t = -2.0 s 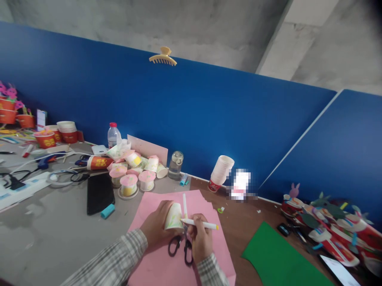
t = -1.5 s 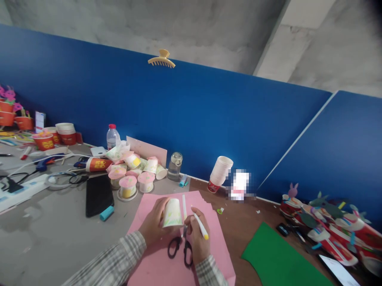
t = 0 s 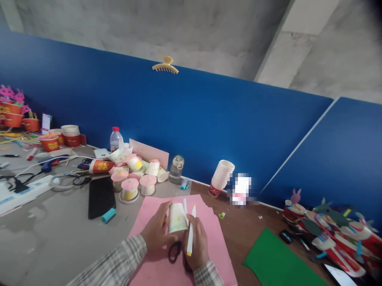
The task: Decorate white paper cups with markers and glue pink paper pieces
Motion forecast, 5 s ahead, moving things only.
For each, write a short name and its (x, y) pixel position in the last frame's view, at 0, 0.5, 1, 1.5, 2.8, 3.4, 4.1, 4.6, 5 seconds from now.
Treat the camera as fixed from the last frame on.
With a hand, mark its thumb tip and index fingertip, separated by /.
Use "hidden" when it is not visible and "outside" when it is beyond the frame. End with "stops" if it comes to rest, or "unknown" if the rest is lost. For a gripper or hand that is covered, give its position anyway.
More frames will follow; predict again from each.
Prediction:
white marker with yellow end: (191, 232) (189, 231) (199, 229) (204, 221) (202, 224) stops
right hand: (187, 231)/(186, 216) (185, 233)/(185, 216) (194, 223)/(196, 213) (205, 216)/(196, 212) (198, 219)/(193, 215) (197, 219)/(192, 216) stops

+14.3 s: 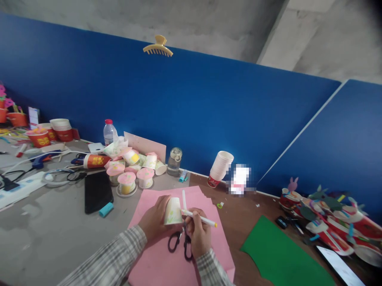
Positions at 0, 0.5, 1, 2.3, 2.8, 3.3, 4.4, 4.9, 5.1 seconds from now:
white paper cup with yellow and green drawings: (173, 211) (173, 211) (173, 211) (172, 207) (173, 210) (175, 209) (172, 203) (177, 200) (177, 200)
white marker with yellow end: (199, 218) (198, 218) (199, 218) (194, 222) (189, 221) (190, 220) hidden (198, 217) (199, 219)
left hand: (178, 228)/(173, 198) (179, 227)/(174, 199) (178, 226)/(174, 198) (176, 221)/(168, 191) (176, 225)/(169, 193) (175, 225)/(168, 191) (170, 217)/(166, 189) (167, 211)/(166, 190) (163, 206)/(166, 201)
right hand: (196, 210)/(190, 212) (195, 211)/(188, 212) (195, 212)/(189, 213) (186, 217)/(186, 207) (185, 224)/(186, 206) (185, 222)/(185, 207) unknown

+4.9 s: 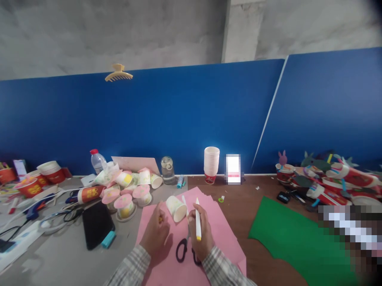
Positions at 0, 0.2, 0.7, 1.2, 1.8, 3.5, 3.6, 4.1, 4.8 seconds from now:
white marker with yellow end: (198, 221) (197, 222) (197, 226) (196, 224) (193, 221) hidden (208, 215) (199, 208) (199, 207)
yellow marker cap: hidden hidden (153, 216) (171, 224) (174, 225) hidden (191, 204) (201, 198) (200, 199)
left hand: (169, 223)/(164, 203) (164, 220)/(166, 214) (159, 214)/(159, 208) (174, 227)/(175, 229) (175, 227)/(179, 225) (174, 228)/(172, 218) (172, 223)/(165, 208) (178, 223)/(165, 199) (177, 218)/(164, 196)

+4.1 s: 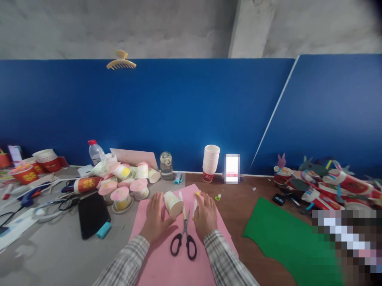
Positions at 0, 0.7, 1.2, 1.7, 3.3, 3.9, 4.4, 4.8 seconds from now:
white paper cup with yellow and green drawings: (173, 204) (167, 204) (151, 207) (126, 214) stops
white marker with green end: (183, 205) (183, 204) (183, 209) (185, 213) hidden (177, 234) (165, 213) (179, 217)
left hand: (174, 217)/(162, 193) (173, 212)/(161, 190) (175, 215)/(177, 205) (179, 222)/(181, 212) (188, 221)/(190, 216) (182, 218)/(185, 223) (162, 201)/(164, 202) (170, 205)/(177, 207)
right hand: (197, 210)/(192, 197) (189, 208)/(188, 199) (200, 199)/(196, 203) (192, 204)/(192, 208) (188, 207)/(183, 217) (199, 197)/(189, 202) (176, 220)/(173, 202) (178, 228)/(169, 214)

